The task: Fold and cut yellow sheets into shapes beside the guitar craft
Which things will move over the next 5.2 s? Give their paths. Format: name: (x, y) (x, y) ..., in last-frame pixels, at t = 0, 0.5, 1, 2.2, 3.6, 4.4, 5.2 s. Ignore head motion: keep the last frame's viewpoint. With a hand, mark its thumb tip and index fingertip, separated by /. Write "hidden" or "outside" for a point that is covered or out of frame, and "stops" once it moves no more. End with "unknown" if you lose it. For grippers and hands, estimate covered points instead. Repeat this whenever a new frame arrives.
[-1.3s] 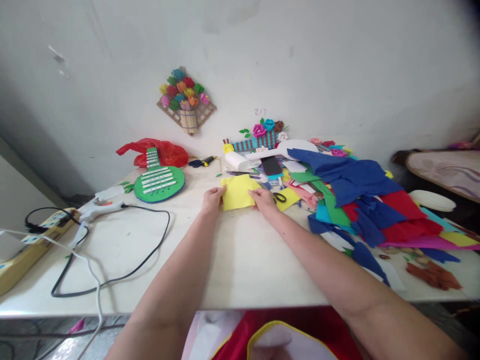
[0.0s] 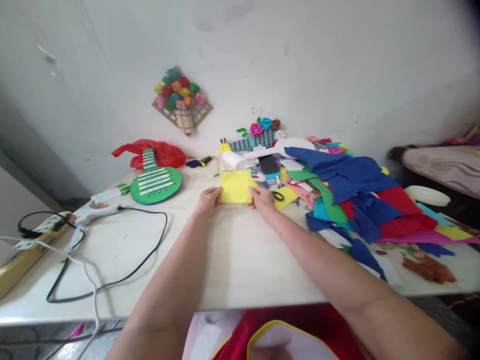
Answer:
yellow paper sheet: (233, 188) (230, 187) (225, 188) hidden (237, 205) stops
yellow paper sheet: (239, 186) (239, 186) (240, 187) (241, 187) (247, 176) (236, 186) (238, 188)
right hand: (249, 187)/(248, 194) (250, 187)/(249, 193) (250, 188)/(249, 193) (251, 186)/(250, 191) (256, 174)/(253, 180) (249, 183)/(247, 184) (251, 181)/(249, 188)

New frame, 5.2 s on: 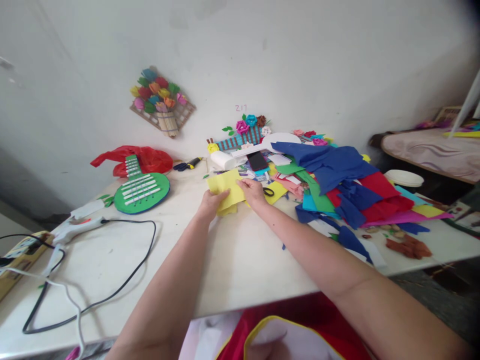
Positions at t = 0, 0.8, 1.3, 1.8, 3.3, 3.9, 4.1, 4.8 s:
yellow paper sheet: (227, 188) (214, 182) (210, 184) (205, 183) stops
black-handled scissors: (267, 191) (257, 190) (257, 186) (248, 177) (235, 193) stops
left hand: (231, 192)/(229, 187) (217, 187)/(215, 185) (213, 186)/(210, 184) stops
right hand: (239, 180)/(238, 188) (261, 192)/(260, 189) (264, 187)/(262, 185) (247, 185)/(249, 183) (232, 194)/(239, 199) stops

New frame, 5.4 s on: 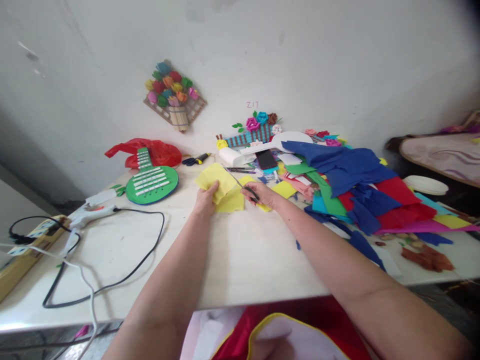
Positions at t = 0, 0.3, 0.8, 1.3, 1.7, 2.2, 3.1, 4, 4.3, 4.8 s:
yellow paper sheet: (231, 202) (231, 202) (231, 202) (231, 202) (231, 202) (231, 202) (233, 197) (237, 192) (238, 191) (221, 181)
yellow paper sheet: (216, 180) (216, 180) (216, 180) (212, 180) (207, 178) (187, 182) (181, 198) stops
black-handled scissors: (245, 189) (244, 189) (246, 189) (249, 182) (260, 177) (267, 175) (254, 176) (255, 174) (256, 173) (264, 170)
left hand: (220, 181)/(218, 179) (219, 182)/(217, 179) (221, 182)/(219, 179) (216, 181)/(214, 178) (210, 180)/(206, 177) (189, 184)/(185, 186) (224, 186)/(219, 188) (222, 181)/(226, 186) (227, 189)/(234, 188) (213, 181)/(213, 182)
right hand: (240, 192)/(246, 195) (240, 194)/(244, 194) (240, 190)/(248, 195) (244, 184)/(250, 188) (253, 174)/(256, 178) (262, 170)/(264, 177) (249, 183)/(252, 180) (247, 182)/(253, 176) (248, 181)/(253, 176) (261, 176)/(261, 171)

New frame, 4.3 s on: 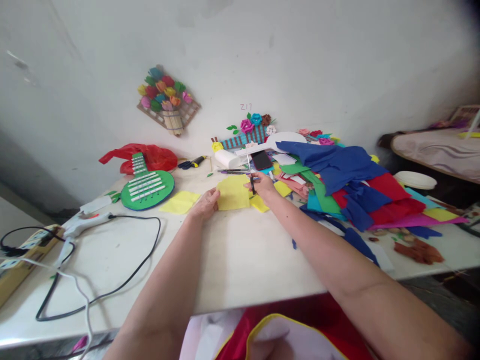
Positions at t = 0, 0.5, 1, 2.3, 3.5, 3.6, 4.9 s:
yellow paper sheet: (233, 193) (216, 184) (218, 184) (219, 184) (213, 182) stops
black-handled scissors: (251, 175) (259, 172) (255, 178) (262, 180) (269, 180) stops
folded yellow paper strip: (246, 188) (246, 188) (246, 188) (246, 188) (243, 175) (234, 190) hidden
left hand: (223, 192)/(230, 190) (208, 184)/(209, 185) (211, 185)/(212, 185) (212, 186)/(212, 186) (207, 184)/(207, 184) stops
right hand: (243, 183)/(249, 177) (256, 177)/(257, 173) (257, 182)/(254, 180) (266, 185)/(267, 184) (251, 176)/(250, 178) (238, 186)/(238, 187) unknown

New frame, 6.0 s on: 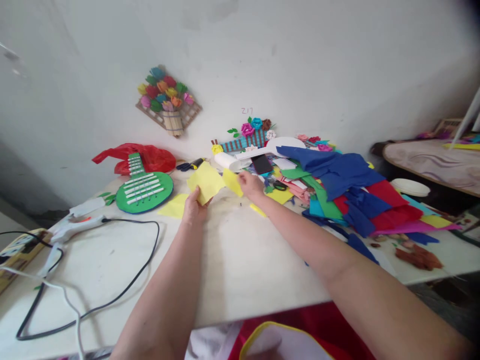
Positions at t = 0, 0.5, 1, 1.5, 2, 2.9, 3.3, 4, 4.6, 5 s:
yellow paper sheet: (206, 181) (204, 181) (203, 182) (208, 186) (224, 203) (228, 208) stops
folded yellow paper strip: (233, 182) (223, 200) (218, 199) (220, 202) (241, 174) (227, 178) (227, 183) (225, 179) (217, 187) (223, 179)
left hand: (199, 187)/(199, 185) (196, 188)/(197, 185) (194, 187)/(196, 185) (198, 186)/(201, 185) (213, 194)/(213, 194) (219, 187)/(213, 191) (209, 189)/(208, 188) (220, 191)/(221, 184) stops
right hand: (239, 176)/(240, 177) (242, 182)/(241, 185) (219, 208)/(222, 201) (225, 205)/(226, 205) (249, 179)/(245, 178) (239, 183)/(237, 184) (249, 182)/(251, 175) (240, 182)/(238, 178) (227, 186)/(225, 188) (237, 181)/(234, 187)

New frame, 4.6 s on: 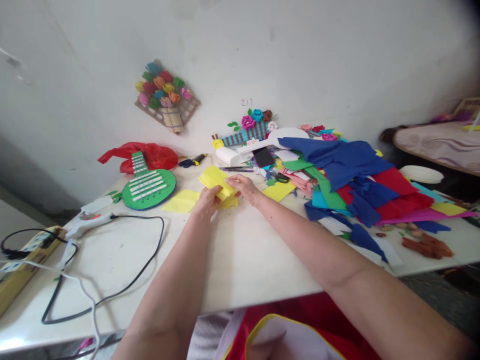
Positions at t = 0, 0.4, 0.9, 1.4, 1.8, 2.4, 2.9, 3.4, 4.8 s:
folded yellow paper strip: (217, 182) (223, 173) (222, 176) (216, 180) (221, 178) (223, 177) (221, 182) (222, 178) (225, 175)
right hand: (227, 181)/(226, 182) (237, 175)/(235, 181) (238, 180)/(236, 168) (225, 185)/(225, 183) (238, 177)/(236, 181) (238, 181)/(234, 171) (239, 178)/(242, 165) (241, 175)/(237, 175) (251, 173)/(249, 174)

